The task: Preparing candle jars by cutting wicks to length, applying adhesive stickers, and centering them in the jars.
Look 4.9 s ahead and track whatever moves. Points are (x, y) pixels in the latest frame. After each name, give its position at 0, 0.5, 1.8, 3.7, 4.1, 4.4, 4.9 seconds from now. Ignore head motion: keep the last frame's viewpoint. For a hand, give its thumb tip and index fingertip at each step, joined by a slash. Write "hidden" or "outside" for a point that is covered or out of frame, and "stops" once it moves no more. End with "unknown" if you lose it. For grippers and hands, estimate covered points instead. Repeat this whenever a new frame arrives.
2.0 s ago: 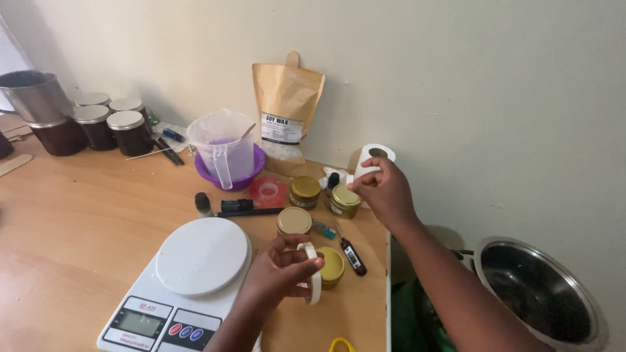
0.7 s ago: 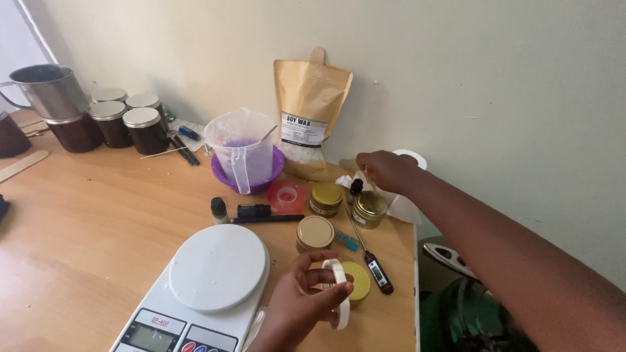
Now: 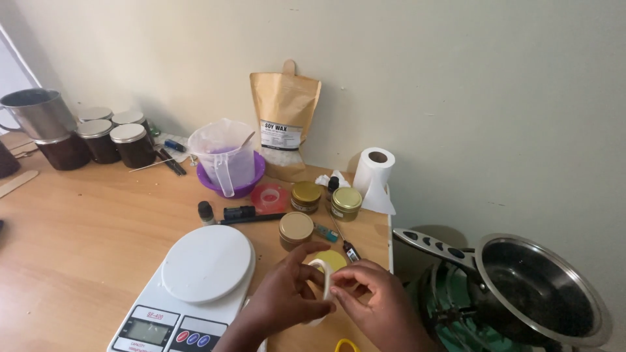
white masking tape roll: (321, 286) (327, 297) (315, 320) (315, 308) (314, 309) (314, 310) (318, 316)
yellow-handled scissors: (346, 347) (346, 347) (346, 347) hidden (378, 349) (399, 306) (365, 291)
left hand: (330, 310)/(330, 251) (326, 323)/(338, 259) outside/(297, 351) (327, 245)/(332, 252) (324, 248)/(329, 246) (326, 252)/(329, 251) (333, 253)/(334, 261)
right hand: (333, 289)/(331, 281) (338, 297)/(337, 298) (375, 249)/(380, 255) unknown

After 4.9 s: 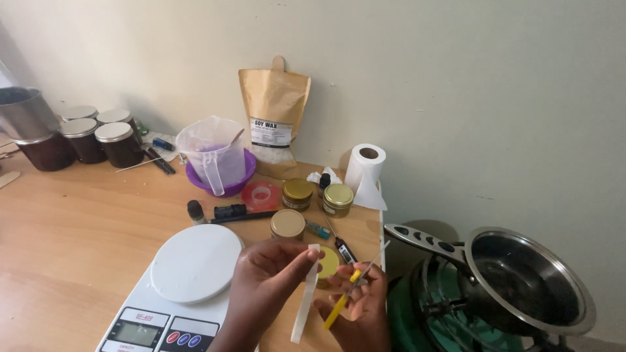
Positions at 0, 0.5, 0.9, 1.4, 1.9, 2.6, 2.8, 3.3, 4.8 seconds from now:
white masking tape roll: (303, 313) (306, 308) (303, 303) (324, 294) (326, 294) (331, 296) (324, 297) (302, 301) (303, 307)
yellow-handled scissors: (352, 286) (332, 323) (337, 321) (360, 322) (362, 321) (362, 313) (365, 318) (376, 269) (338, 274)
left hand: (318, 250)/(319, 257) (287, 227)/(307, 251) (285, 226)/(305, 250) (277, 227)/(306, 253) (291, 229)/(306, 264) (328, 254)/(298, 289) (311, 242)/(315, 272) (300, 237)/(309, 243) (313, 245)/(322, 255)
right hand: (319, 304)/(355, 269) (291, 330)/(332, 293) (304, 320)/(329, 297) (320, 300)/(353, 291) (325, 301)/(357, 293) (324, 301)/(355, 292) (316, 310)/(354, 293) (384, 324)/(386, 260) (358, 313)/(353, 270)

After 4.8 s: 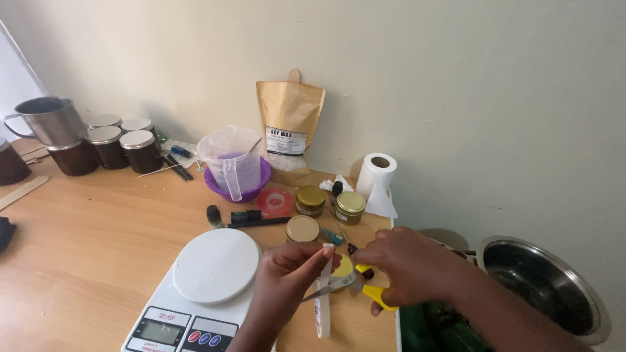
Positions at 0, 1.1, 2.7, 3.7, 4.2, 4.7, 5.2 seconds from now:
white masking tape roll: (322, 310) (317, 309) (344, 301) (288, 320) stops
gold candle tin: (340, 269) (340, 269) (340, 269) (331, 272) (318, 306) (324, 322) (333, 280)
strip of masking tape: hidden hidden (284, 237) (298, 247) (300, 249) (300, 252) (292, 248)
left hand: (331, 250)/(340, 260) (327, 247)/(336, 256) (265, 220)/(285, 225) (281, 227)/(299, 233) (287, 231)/(302, 237) (286, 237)/(302, 241) (277, 232)/(291, 238)
right hand: (374, 318)/(368, 275) (369, 314)/(369, 283) (341, 340)/(336, 319) (319, 296)/(331, 255) (329, 274)/(326, 271) (316, 331)/(309, 289) (321, 286)/(335, 251)

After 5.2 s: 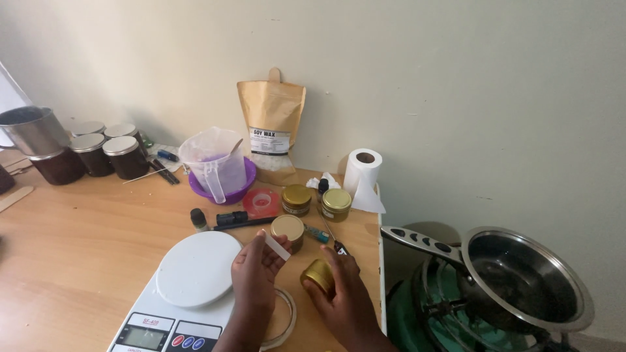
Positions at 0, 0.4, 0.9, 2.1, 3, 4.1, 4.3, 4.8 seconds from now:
strip of masking tape: (277, 247) (280, 248) (283, 248) (323, 254) (318, 268) (318, 276) stops
left hand: (262, 233)/(276, 237) (264, 233)/(279, 237) (270, 232)/(285, 239) (312, 255)/(319, 252) (305, 270)/(303, 260) (299, 277)/(296, 275) (296, 279)/(295, 277) (300, 281)/(297, 281)
right hand: (308, 284)/(321, 249) (305, 303)/(311, 259) (289, 303)/(316, 259) (332, 256)/(323, 248) (336, 265)/(343, 251) (337, 268)/(344, 263) stops

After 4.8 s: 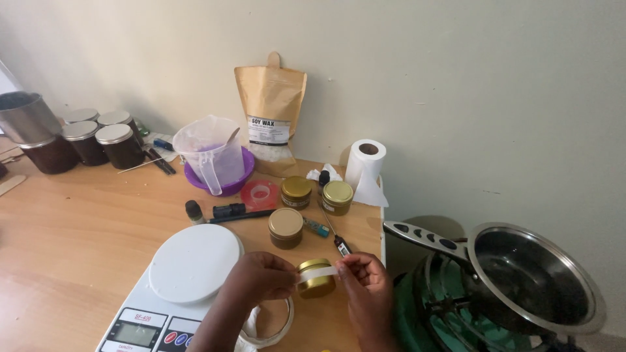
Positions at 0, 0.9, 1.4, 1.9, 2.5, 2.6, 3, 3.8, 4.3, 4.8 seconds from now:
left hand: (299, 277)/(296, 277) (307, 279)/(299, 276) (306, 275)/(300, 277) (289, 279)/(290, 270) (305, 285)/(309, 262) (301, 286)/(308, 264) (292, 284)/(301, 264) (309, 283)/(321, 253) (314, 284)/(319, 256) (311, 273)/(311, 257)
right hand: (338, 263)/(343, 260) (337, 268)/(343, 263) (337, 268)/(338, 265) (344, 278)/(335, 266) (314, 288)/(328, 260) (309, 290)/(325, 264) (309, 289)/(322, 271) (323, 285)/(329, 257) (334, 284)/(332, 254) (328, 281)/(334, 249)

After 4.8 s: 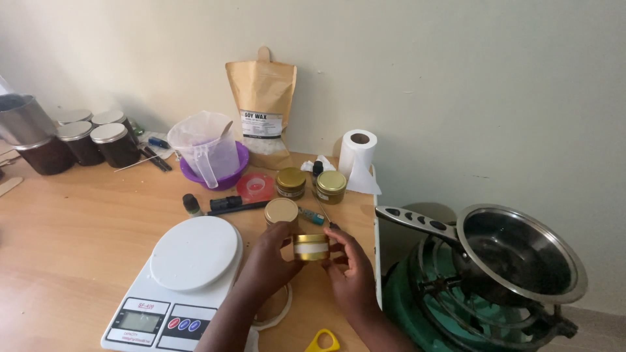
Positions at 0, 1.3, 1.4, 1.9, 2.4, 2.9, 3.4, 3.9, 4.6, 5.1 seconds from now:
gold candle tin: (311, 247) (314, 248) (314, 248) (317, 259) (326, 260) (325, 251) (322, 253) (308, 248) (316, 241) (310, 248)
strip of masking tape: (311, 248) (315, 241) (315, 240) (317, 257) (326, 262) (326, 261) (325, 261) (308, 251) (316, 238) (310, 248)
black marker pen: (239, 208) (239, 208) (239, 208) (239, 208) (239, 208) (239, 208) (239, 208) (239, 208) (239, 208) (255, 204)
left hand: (305, 255)/(304, 239) (316, 269)/(311, 237) (317, 272)/(308, 243) (306, 270)/(303, 258) (320, 265)/(320, 252) (309, 260)/(316, 250) (308, 257)/(310, 250) (313, 252)/(305, 234) (272, 218)/(271, 211) (241, 207)/(245, 204)
right hand: (321, 262)/(326, 231) (314, 258)/(327, 233) (316, 256)/(327, 232) (303, 270)/(311, 243) (319, 269)/(321, 244) (311, 257)/(319, 233) (310, 257)/(319, 229) (326, 251)/(317, 233) (319, 256)/(324, 226) (318, 266)/(316, 235)

